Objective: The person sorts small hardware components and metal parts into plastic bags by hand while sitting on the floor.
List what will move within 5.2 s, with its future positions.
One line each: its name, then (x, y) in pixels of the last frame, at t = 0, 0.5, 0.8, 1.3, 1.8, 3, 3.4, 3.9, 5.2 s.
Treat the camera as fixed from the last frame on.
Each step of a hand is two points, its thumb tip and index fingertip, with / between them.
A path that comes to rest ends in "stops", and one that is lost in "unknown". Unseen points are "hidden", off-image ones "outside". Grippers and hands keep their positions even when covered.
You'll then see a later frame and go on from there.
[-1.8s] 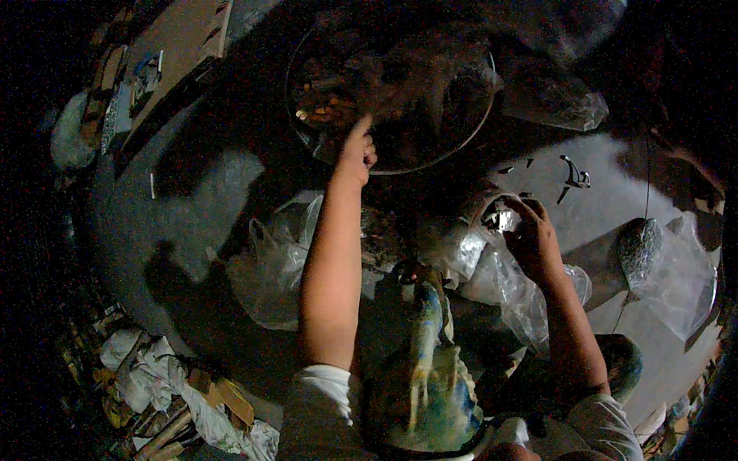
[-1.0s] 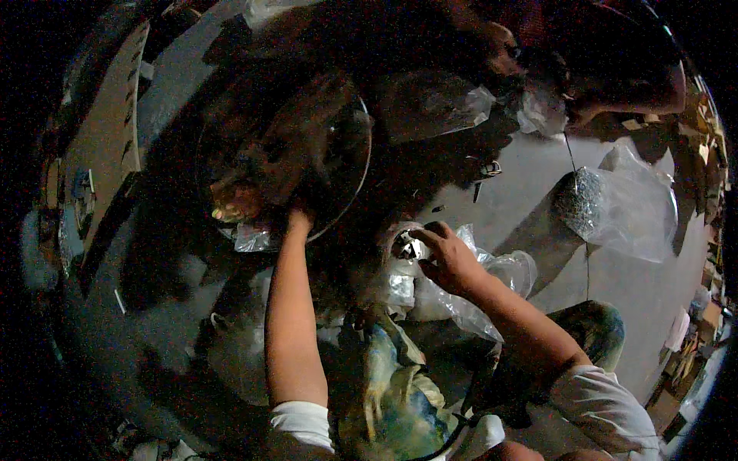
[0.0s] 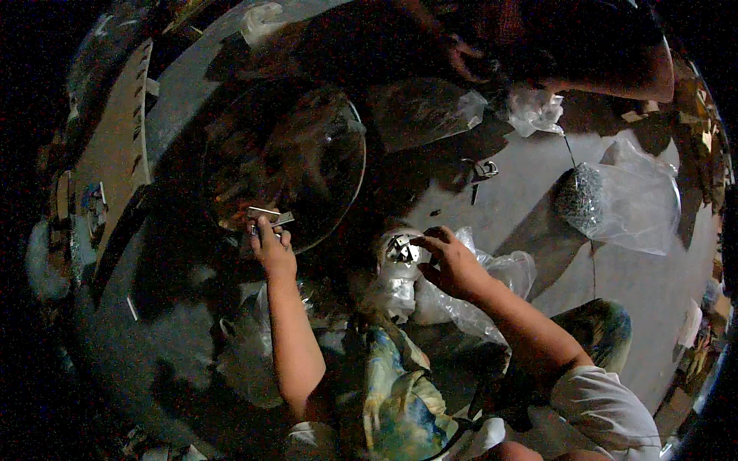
small clear bag of metal parts with orange label: (400, 250) (396, 252) (405, 254) (410, 250) (415, 246) (403, 248) (406, 243) (412, 241) (423, 250)
bunch of flat metal brackets: (269, 219) (343, 250) (386, 258) (411, 246) hidden hidden hidden hidden hidden
small clear packet of hardware: hidden hidden hidden hidden hidden (288, 252) (317, 268) (352, 234) hidden
left hand: (259, 220)/(261, 213) (327, 248)/(330, 220) (370, 235)/(378, 226) (421, 241)/(422, 227) (370, 232)/(360, 209) (304, 269)/(295, 254) (325, 280)/(317, 262) (351, 251)/(342, 232) (409, 282)/(414, 279)
right hand: (425, 265)/(417, 240) (421, 265)/(415, 240) (422, 263)/(415, 237) (426, 259)/(420, 230) (439, 255)/(428, 228) (440, 272)/(422, 255) (440, 262)/(427, 244) (445, 265)/(438, 245) (444, 239)/(439, 223)

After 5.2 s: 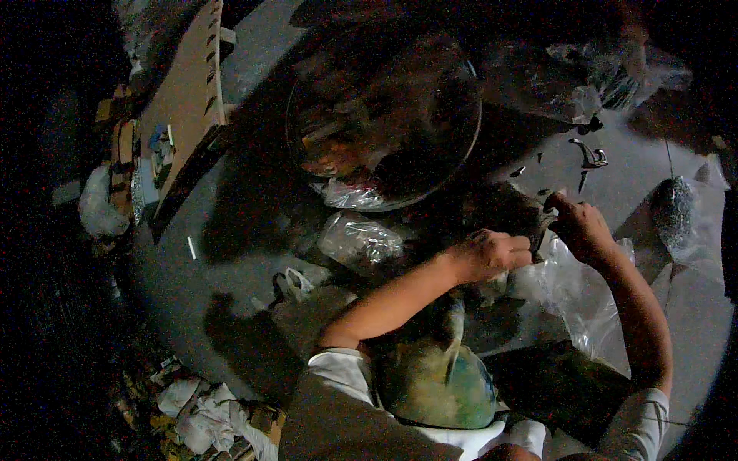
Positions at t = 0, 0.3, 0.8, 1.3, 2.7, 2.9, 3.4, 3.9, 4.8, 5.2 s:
small clear bag of metal parts with orange label: (533, 230) (535, 221) (536, 211) (520, 207) (522, 208) (522, 207) (524, 205) (522, 205) (518, 219) (530, 240)
large translucent plastic bag: (398, 92) (398, 92) (398, 92) (408, 91) (340, 171) (341, 166) (342, 156) (343, 149) (409, 180) (434, 183)
left hand: (513, 262)/(519, 260) (508, 253)/(511, 251) (512, 228)/(518, 222) (409, 133)/(383, 124) (352, 163)/(373, 146) unknown
right hand: (555, 224)/(553, 205) (575, 233)/(571, 221) (554, 233)/(544, 208) (549, 216)/(539, 203) (545, 214)/(537, 202) (547, 214)/(540, 202) (544, 212)/(540, 199) (550, 213)/(541, 196) (527, 232)/(517, 214) (530, 277)/(534, 282)

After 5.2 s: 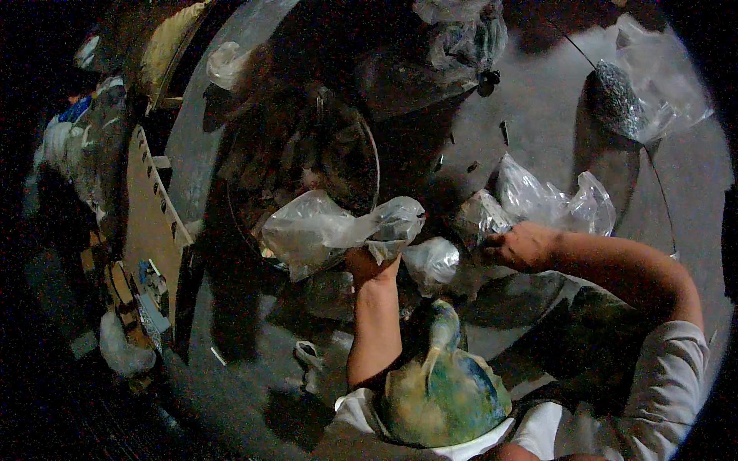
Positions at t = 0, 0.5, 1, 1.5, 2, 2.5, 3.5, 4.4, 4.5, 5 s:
small clear bag of metal parts with orange label: (481, 219) (484, 231) (468, 236) (472, 261) stops
large translucent plastic bag: (337, 230) (336, 227) (342, 220) (357, 210) (381, 190) (405, 180) (405, 199) (452, 184) (446, 185) (443, 179)
left hand: (346, 219)/(357, 207) (360, 215)/(373, 207) (360, 212)/(379, 203) (374, 206)/(399, 192) (394, 199)/(416, 180) (405, 203)/(407, 196) (391, 206)/(379, 197) (427, 246)/(402, 216) (408, 253)/(388, 236) (387, 286)/(376, 272)
right hand: (499, 255)/(509, 255) (513, 242)/(513, 237) (482, 267)/(486, 253) (453, 213)/(455, 189) (475, 204)/(472, 193) (456, 192)/(461, 186) (461, 195)/(456, 184) (489, 182)/(477, 159) (489, 175)/(478, 150) (493, 159)/(481, 144)

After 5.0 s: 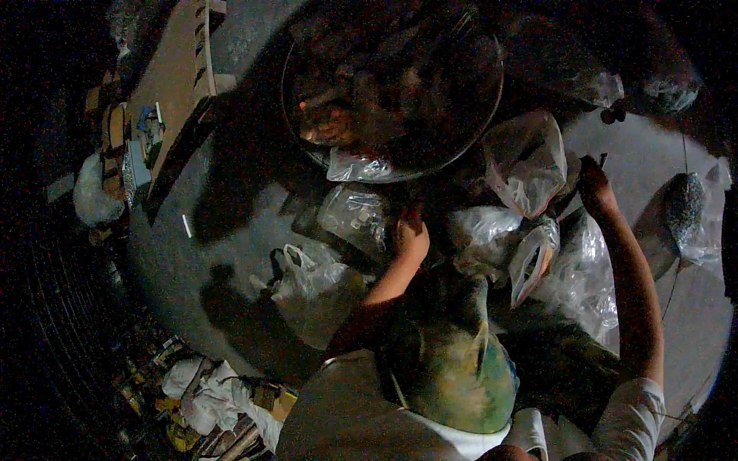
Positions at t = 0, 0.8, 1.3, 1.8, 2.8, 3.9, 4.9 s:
large translucent plastic bag: (526, 161) (505, 135) (505, 135) (505, 135) (543, 150) (551, 151) (539, 152)
crinkled clear plastic bag: hidden hidden hidden hidden (590, 165) (634, 184) (643, 185)
left hand: (412, 227)/(409, 207) (443, 230)/(440, 223) (453, 238)/(453, 232) (429, 224)/(426, 217) (486, 181)/(471, 155) (525, 148)/(518, 128) (512, 186)/(506, 156)
right hand: (576, 175)/(573, 156) (463, 201)/(453, 181) (473, 194)/(471, 179) (481, 192)/(477, 185) (591, 133)/(581, 110) (600, 205)/(605, 189) (523, 179)/(520, 165)

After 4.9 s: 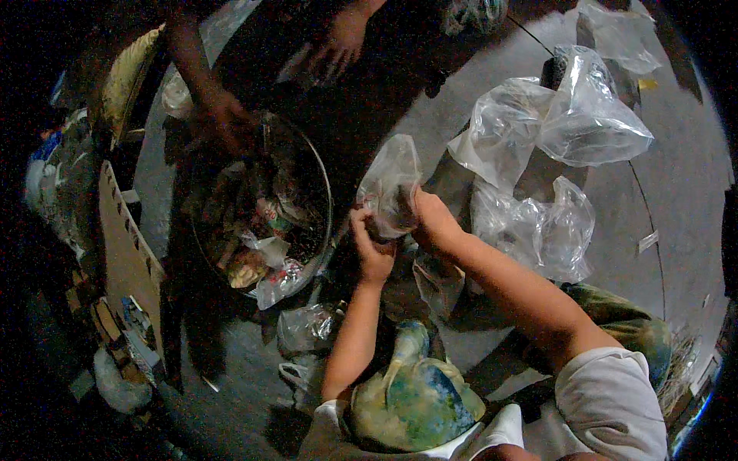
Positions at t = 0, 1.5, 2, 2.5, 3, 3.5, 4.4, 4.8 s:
small clear bag of metal parts with orange label: (438, 282) (438, 282) (438, 282) (438, 282) (438, 282) (438, 282) (438, 282) (448, 265)
large translucent plastic bag: (390, 187) (454, 164) (465, 148) (430, 158) stops
wide clear plastic bag: (590, 115) (590, 115) (590, 115) (590, 115) (598, 111) (591, 103) (610, 118) (592, 120)
few small dark screws: hidden (357, 190) (357, 190) (360, 177) (375, 177) (718, 207) hidden hidden
left hand: (392, 230)/(375, 207) (439, 210)/(431, 181) (422, 212)/(426, 200) (401, 173)/(397, 154) (348, 160)/(368, 157) (557, 128)/(563, 143) (393, 213)/(390, 198) (444, 290)/(430, 284)
right hand: (405, 212)/(397, 202) (497, 170)/(498, 163) (512, 158)/(509, 157) (543, 181)/(534, 165) (535, 178)/(527, 162) (585, 159)/(578, 150) (573, 133)/(572, 102) (495, 261)/(482, 235)

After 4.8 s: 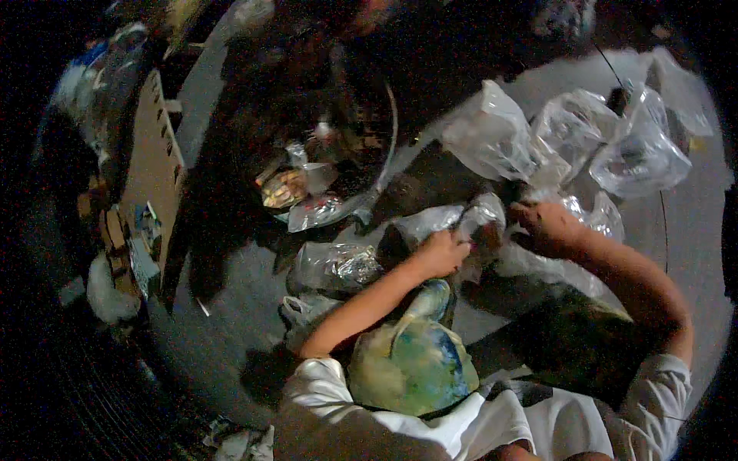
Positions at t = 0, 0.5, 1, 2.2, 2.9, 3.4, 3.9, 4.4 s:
metal hinge plate: hidden hidden hidden hidden (323, 185) (393, 206) (381, 230) (401, 225)
left hand: (471, 254)/(458, 246) (365, 180)/(348, 168) (286, 185)/(292, 179) (342, 146)/(322, 137) (289, 186)/(301, 174) (373, 186)/(385, 181) (368, 218)/(386, 210) (388, 222)/(407, 219)
right hand: (523, 239)/(517, 214) (488, 230)/(477, 215) (502, 229)/(488, 210) (498, 229)/(485, 207) (499, 227)/(486, 210) (447, 175)/(428, 157) (407, 113)/(404, 107) (400, 176)/(390, 156)

